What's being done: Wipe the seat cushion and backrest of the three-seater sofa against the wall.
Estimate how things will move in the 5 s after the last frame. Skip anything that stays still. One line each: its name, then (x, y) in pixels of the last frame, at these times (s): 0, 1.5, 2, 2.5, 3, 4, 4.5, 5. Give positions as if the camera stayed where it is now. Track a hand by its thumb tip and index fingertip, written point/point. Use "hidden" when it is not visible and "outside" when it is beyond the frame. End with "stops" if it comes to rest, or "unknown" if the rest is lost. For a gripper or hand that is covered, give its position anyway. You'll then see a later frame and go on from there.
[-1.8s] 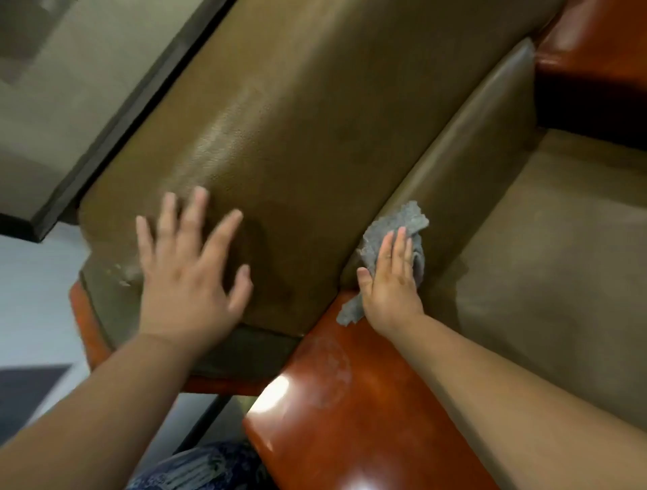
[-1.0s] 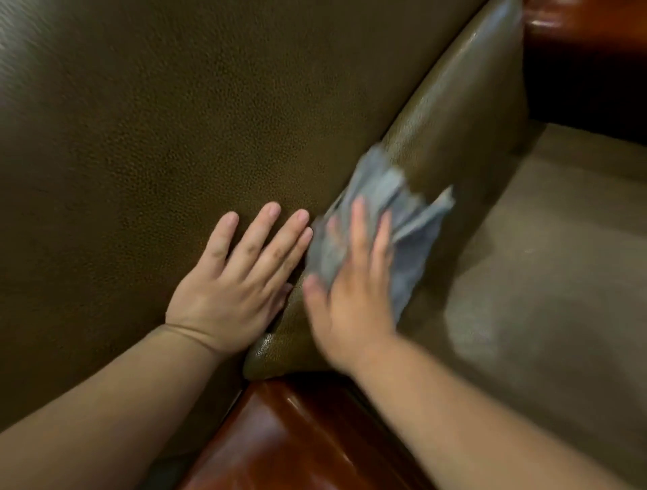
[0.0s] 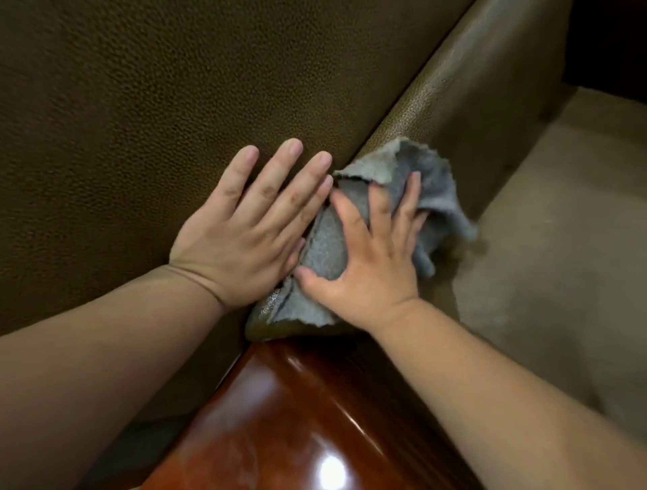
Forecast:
gray cleaning cloth: (369, 227) (515, 45) (534, 37) (542, 24) (450, 224) (470, 204) (479, 194) outside
left hand: (300, 223)/(317, 162) (412, 203)/(420, 115) (395, 225)/(428, 159) (397, 230)/(428, 161) (412, 226)/(428, 157) (418, 213)/(432, 149) (413, 210)/(428, 148) (456, 217)/(435, 164)
right hand: (298, 267)/(333, 193) (453, 34)/outside outside (522, 0)/outside (407, 223)/(463, 195) unknown

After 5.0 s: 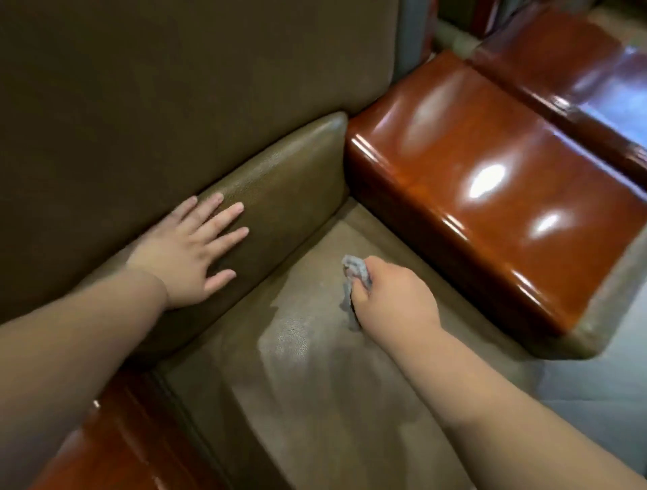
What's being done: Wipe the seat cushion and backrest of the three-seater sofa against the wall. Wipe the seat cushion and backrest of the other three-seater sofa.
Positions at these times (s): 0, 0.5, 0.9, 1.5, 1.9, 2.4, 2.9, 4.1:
gray cleaning cloth: (354, 283) hidden hidden hidden outside outside outside outside
left hand: (235, 270)/(239, 231) outside unknown

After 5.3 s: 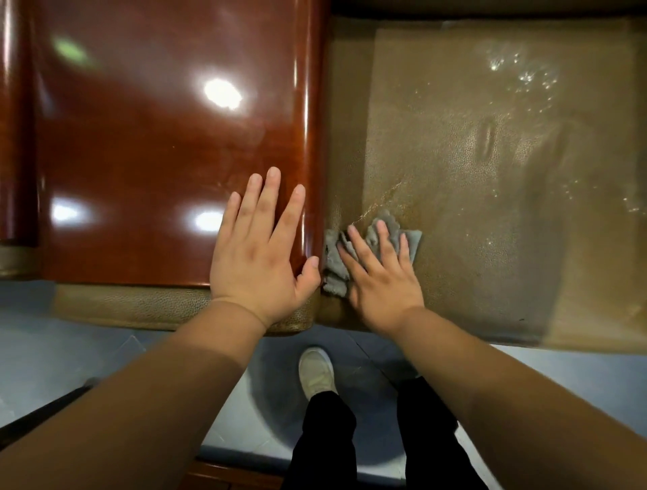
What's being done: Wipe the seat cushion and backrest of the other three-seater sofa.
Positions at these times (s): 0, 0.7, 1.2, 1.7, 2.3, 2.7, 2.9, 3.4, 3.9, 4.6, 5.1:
gray cleaning cloth: (369, 253) (440, 236) (540, 284) (619, 281) (616, 286) outside (519, 231) (506, 220) (499, 196) (472, 116) (412, 116)
left hand: (307, 253)/(293, 182) (307, 257)/(293, 187) (305, 255)/(290, 186) (423, 271)/(418, 222) (436, 246)/(412, 204) (434, 245)/(408, 205) (433, 245)/(406, 206) (437, 244)/(408, 205) (436, 246)/(408, 205) (380, 243)/(337, 220) (381, 249)/(333, 226)
right hand: (351, 288)/(342, 249) (407, 249)/(430, 217) (508, 283)/(548, 264) (584, 291)/(615, 256) (572, 292)/(610, 266) (618, 198)/outside (513, 257)/(511, 214) (505, 246)/(499, 201) (490, 225)/(481, 180) (447, 150)/(450, 112) (391, 153)/(387, 118)

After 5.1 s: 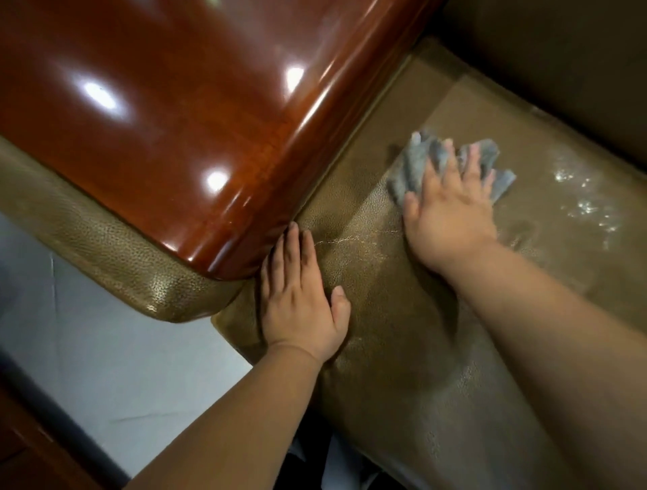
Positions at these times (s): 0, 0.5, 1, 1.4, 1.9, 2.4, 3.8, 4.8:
gray cleaning cloth: (450, 172) (406, 136) (396, 164) (449, 68) (436, 67) (535, 127) outside outside
left hand: (335, 289)/(300, 233) (339, 290)/(308, 236) (338, 293)/(307, 238) (386, 186)/(370, 132) (379, 196)/(370, 148) (380, 192)/(370, 146) (496, 216)/(496, 166) (489, 218)/(491, 167)
right hand: (407, 196)/(424, 159) (369, 159)/(390, 126) (362, 201)/(374, 163) (422, 85)/(446, 64) (420, 86)/(431, 56) (499, 148)/(517, 126) (621, 210)/(628, 187) outside

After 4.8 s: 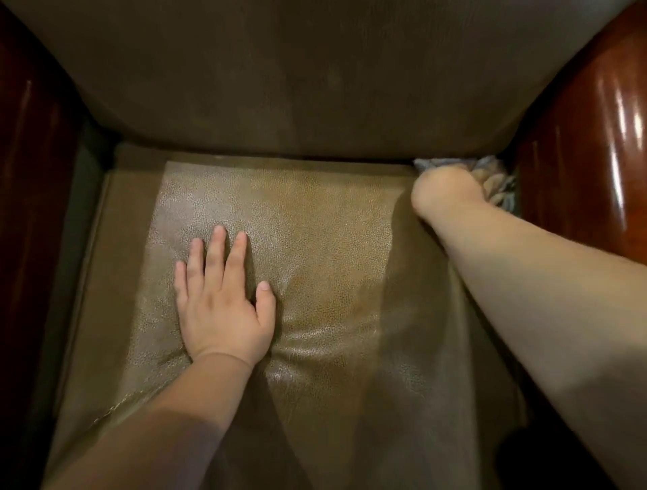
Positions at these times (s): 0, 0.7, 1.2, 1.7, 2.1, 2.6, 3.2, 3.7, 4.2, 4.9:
gray cleaning cloth: (475, 177) (263, 172) (299, 176) (315, 184) (212, 217) outside outside outside (158, 30) (313, 116)
left hand: (259, 282)/(235, 234) (140, 284)/(115, 241) (153, 291)/(119, 247) (151, 292)/(120, 247) (95, 262)/(100, 218) outside outside (145, 252)/(105, 215) (245, 306)/(186, 304) (247, 309)/(186, 307)
right hand: (434, 174)/(456, 179) (225, 172)/(270, 160) (259, 187)/(303, 171) (297, 213)/(311, 187) (216, 227)/(223, 211) outside (126, 34)/(75, 32) (119, 46)/(72, 45) (227, 99)/(174, 93) (357, 139)/(324, 138)

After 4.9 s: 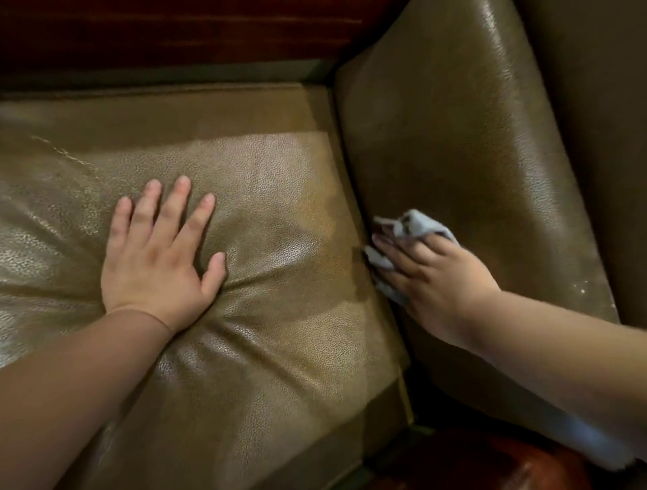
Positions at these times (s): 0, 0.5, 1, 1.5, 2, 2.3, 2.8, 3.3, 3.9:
gray cleaning cloth: (406, 248) (472, 342) (578, 401) (571, 398) (456, 357) (521, 196) (519, 204) (480, 86) (360, 117)
left hand: (219, 252)/(199, 194) (222, 250)/(199, 194) (345, 326)/(335, 272) (345, 327)/(336, 272) (340, 324)/(336, 271) (337, 326)/(335, 274) (337, 328)/(332, 276) (308, 201)/(307, 187) (259, 142)/(270, 111)
right hand: (404, 292)/(391, 261) (503, 409)/(459, 360) (554, 452)/(535, 396) (544, 438)/(525, 382) (455, 405)/(428, 368) (491, 240)/(485, 187) (477, 242)/(476, 190) (437, 130)/(439, 78) (352, 144)/(343, 130)

